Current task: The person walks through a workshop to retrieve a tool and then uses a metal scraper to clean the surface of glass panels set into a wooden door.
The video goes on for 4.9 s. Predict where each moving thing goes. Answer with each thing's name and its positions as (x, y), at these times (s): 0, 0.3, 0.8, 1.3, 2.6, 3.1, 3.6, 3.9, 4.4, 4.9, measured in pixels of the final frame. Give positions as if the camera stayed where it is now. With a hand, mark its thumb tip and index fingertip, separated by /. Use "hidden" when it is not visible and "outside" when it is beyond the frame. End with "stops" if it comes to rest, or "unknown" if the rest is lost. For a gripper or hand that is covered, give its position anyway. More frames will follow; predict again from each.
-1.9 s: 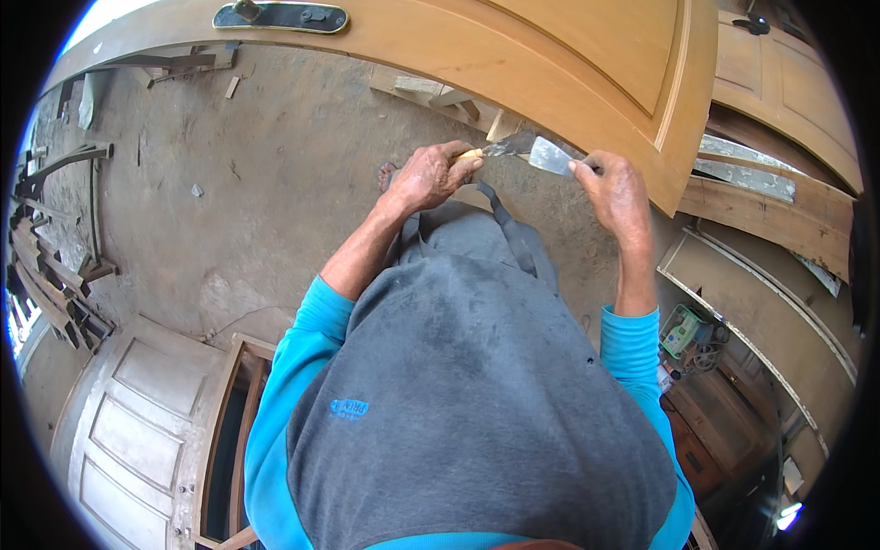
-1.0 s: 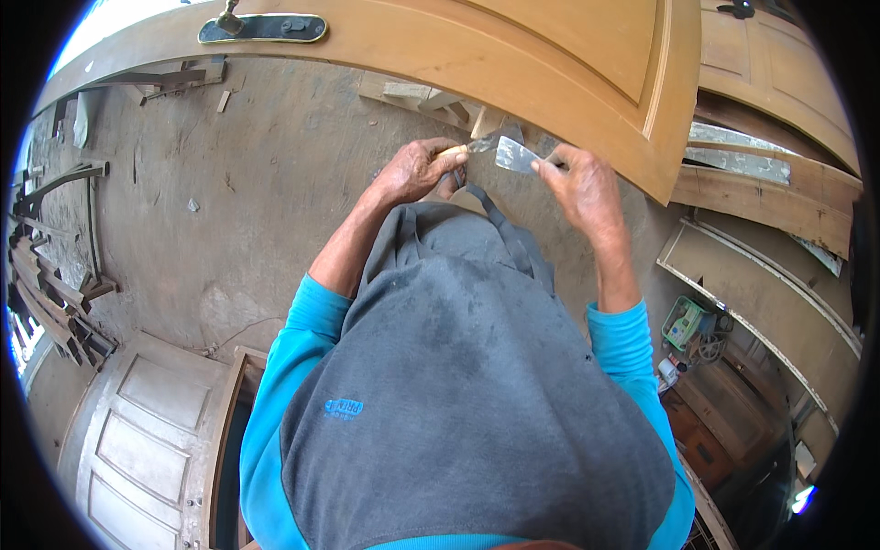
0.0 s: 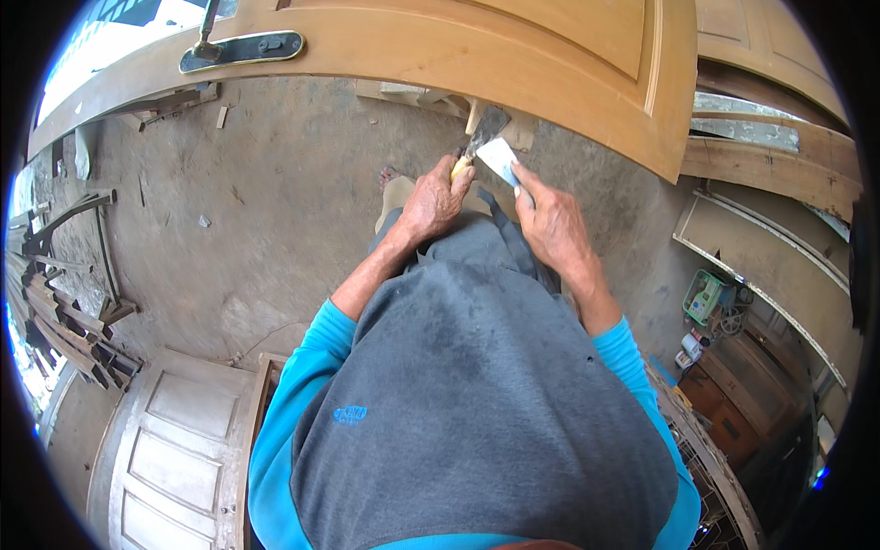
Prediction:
narrow metal scraper with yellow handle: (472, 148) (472, 156) (473, 158) (473, 158) (465, 156) (457, 163) (455, 159) (457, 166) stops
wide metal scraper with brown wooden handle: (514, 180) (512, 171) (505, 168) (518, 169) (514, 162) (503, 171) (506, 162) (505, 169) (509, 161) (522, 170)
left hand: (470, 172)/(456, 179) (472, 173)/(458, 179) (473, 178)/(459, 181) (472, 180)/(459, 179) (468, 174)/(451, 166) (463, 177)/(451, 170) (458, 174)/(449, 180) (464, 176)/(458, 187) (472, 182)/(465, 194) (469, 188)/(466, 198)
right hand: (521, 191)/(517, 166) (515, 180)/(514, 152) (510, 172)/(508, 150) (525, 181)/(524, 154) (523, 189)/(518, 149) (518, 200)/(506, 162) (516, 194)/(514, 150) (513, 204)/(513, 159) (518, 194)/(515, 157) (535, 173)/(519, 159)

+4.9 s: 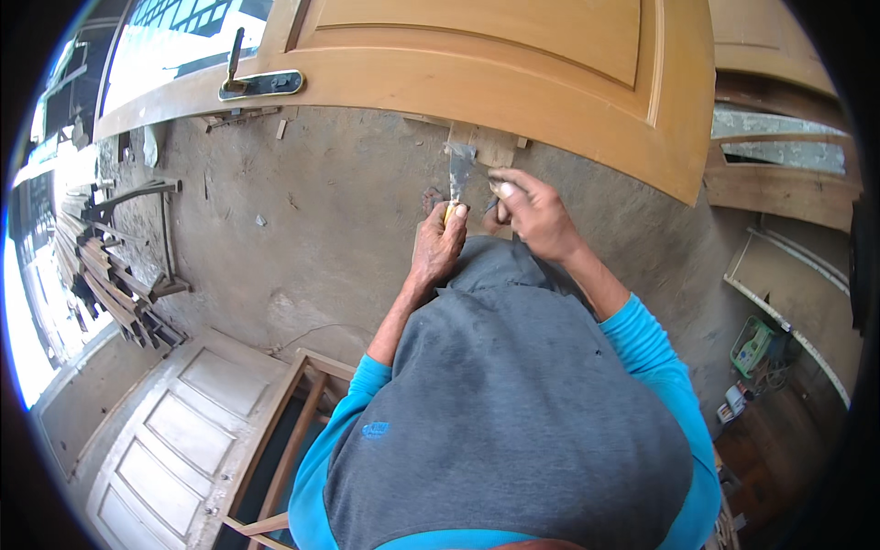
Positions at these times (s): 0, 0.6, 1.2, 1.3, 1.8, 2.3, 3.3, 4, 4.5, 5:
narrow metal scraper with yellow handle: (455, 191) (473, 158) (546, 151) (527, 156) (497, 188) (496, 190) (481, 164) stops
wide metal scraper with brown wooden handle: (498, 188) (471, 190) (469, 204) (471, 207) (478, 188) stops
left hand: (463, 207)/(465, 217) (473, 177)/(474, 190) (468, 177)/(491, 201) (472, 181)/(495, 199) (482, 185)/(493, 197) (486, 187)/(494, 203) (483, 183)/(490, 204) (485, 183)/(496, 201) stops
right hand: (508, 191)/(498, 178) (496, 187)/(471, 205) (534, 155)/(526, 136) (528, 166)/(523, 132) (502, 213)/(494, 181) (501, 208)/(500, 182) (484, 190)/(486, 167) (489, 192)/(494, 166) (488, 189)/(488, 164) (488, 191)/(483, 156)

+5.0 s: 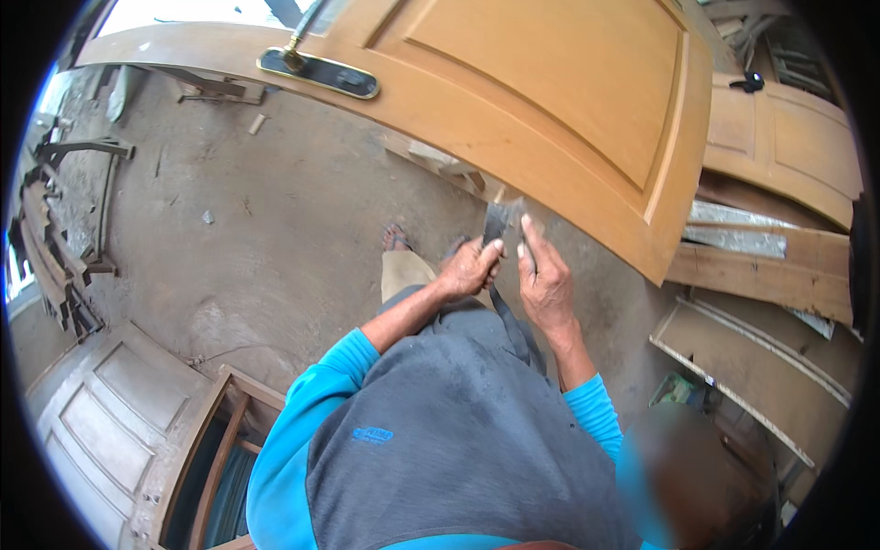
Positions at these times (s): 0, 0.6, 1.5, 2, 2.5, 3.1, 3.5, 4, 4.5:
narrow metal scraper with yellow handle: (523, 231) (558, 223) (496, 177) (427, 119) (298, 22) (301, 13) (312, 10) outside outside
wide metal scraper with brown wooden handle: (491, 242) (491, 241) (332, 249) (233, 182) (178, 127) (157, 43) (156, 26) stops
left hand: (499, 240)/(500, 256) (499, 238)/(496, 263) (342, 249)/(344, 264) (243, 184)/(250, 183) (193, 126)/(185, 124) (161, 51)/(161, 36) (170, 26)/(169, 12) (229, 14)/outside (300, 23)/outside
right hand: (519, 254)/(522, 222) (552, 240)/(571, 203) (485, 196)/(502, 159) (418, 139)/(439, 101) (301, 31)/(312, 2) (290, 31)/(304, 11) (301, 18)/(322, 10) (309, 7)/(326, 1) outside

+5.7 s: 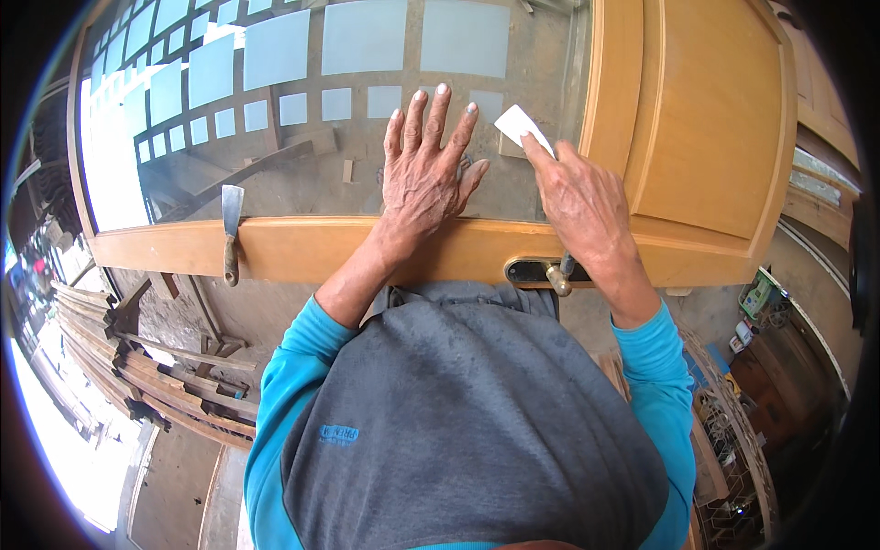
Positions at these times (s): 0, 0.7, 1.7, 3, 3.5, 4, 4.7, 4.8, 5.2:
narrow metal scraper with yellow handle: (535, 140) (527, 136) (561, 151) (513, 122) (499, 105) (532, 152) (518, 152) (516, 139) (469, 160)
left hand: (482, 164)/(473, 108) (492, 162)/(486, 108) (495, 186)/(500, 130) (462, 147)/(429, 90) (469, 172)/(450, 112) (467, 186)/(447, 123) (458, 175)/(422, 117) (456, 173)/(417, 116) (441, 168)/(421, 115)
right hand: (552, 167)/(537, 137) (541, 164)/(528, 133) (553, 161)/(557, 115) (528, 146)/(508, 111) (510, 129)/(495, 99) (545, 173)/(529, 143) (530, 176)/(515, 144) (529, 166)/(514, 132) (483, 184)/(473, 151)

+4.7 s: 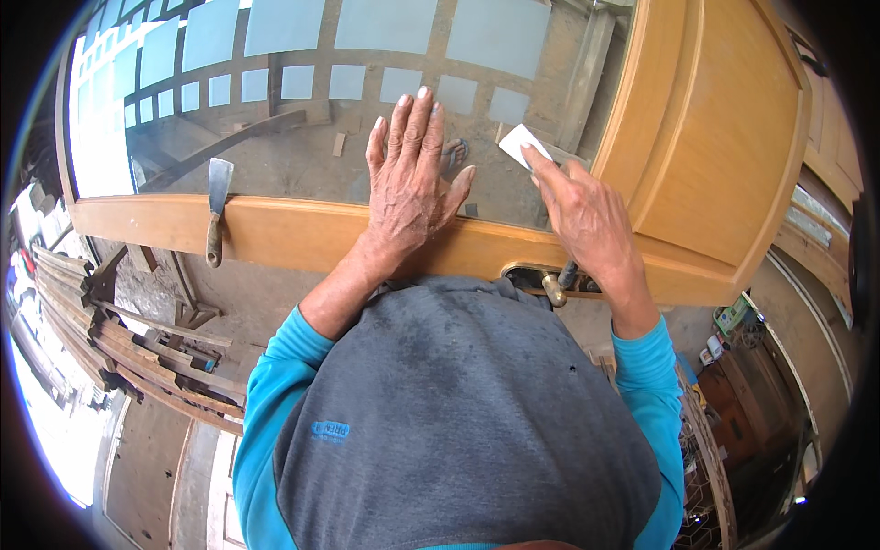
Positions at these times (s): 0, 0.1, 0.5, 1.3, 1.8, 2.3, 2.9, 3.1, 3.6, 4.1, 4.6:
narrow metal scraper with yellow handle: (535, 157) (535, 143) (483, 158) (441, 139) (444, 140) (446, 138) (509, 195) (513, 196) (519, 182) (527, 183) (529, 183)
left hand: (467, 171)/(440, 106) (465, 168)/(434, 104) (451, 162)/(439, 104) (414, 135)/(418, 114) (415, 134)/(423, 110) (415, 135)/(421, 109) (451, 146)/(441, 83) (435, 132)/(413, 66) (431, 145)/(413, 84) (315, 60)/(269, 23) (220, 14)/(189, 3)
right hand: (544, 183)/(533, 148) (544, 173)/(534, 136) (495, 186)/(488, 149) (447, 165)/(446, 124) (447, 167)/(447, 124) (444, 158)/(451, 118) (502, 203)/(527, 168) (505, 205)/(535, 171) (526, 187)/(560, 169) (532, 188)/(563, 170) (535, 191)/(566, 174)

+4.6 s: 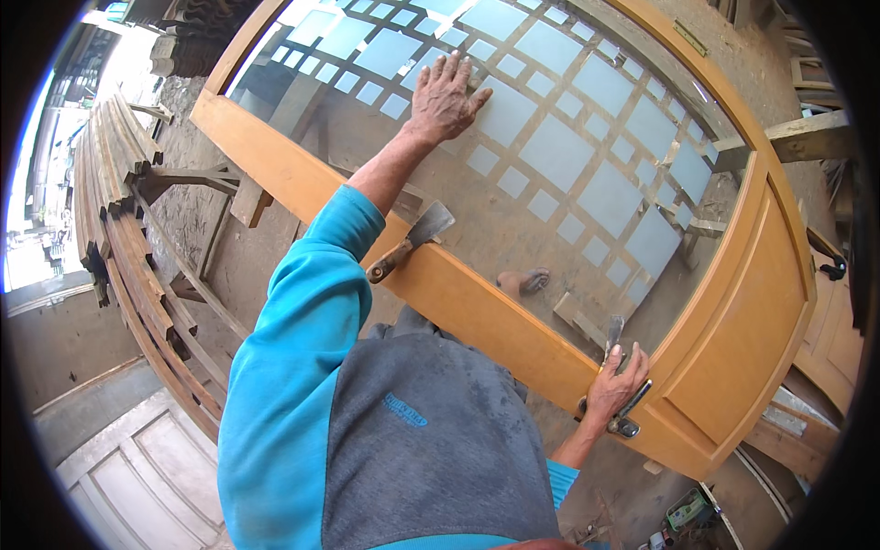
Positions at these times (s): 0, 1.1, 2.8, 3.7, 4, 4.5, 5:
narrow metal scraper with yellow handle: (613, 344) (615, 345) (618, 345) (619, 342) (619, 344) (626, 344) (638, 353)
left hand: (487, 94)/(466, 57) (437, 63)/(429, 46) (428, 56)/(430, 46) (436, 66)/(431, 49) (255, 140)/(268, 135) (377, 204)/(406, 193) (392, 151)/(436, 131)
right hand: (617, 350)/(637, 345) (622, 351)/(639, 348) (624, 352)/(640, 348) (623, 351)/(640, 348) (623, 352)/(641, 348) (628, 351)/(649, 345) (635, 358)/(653, 350)

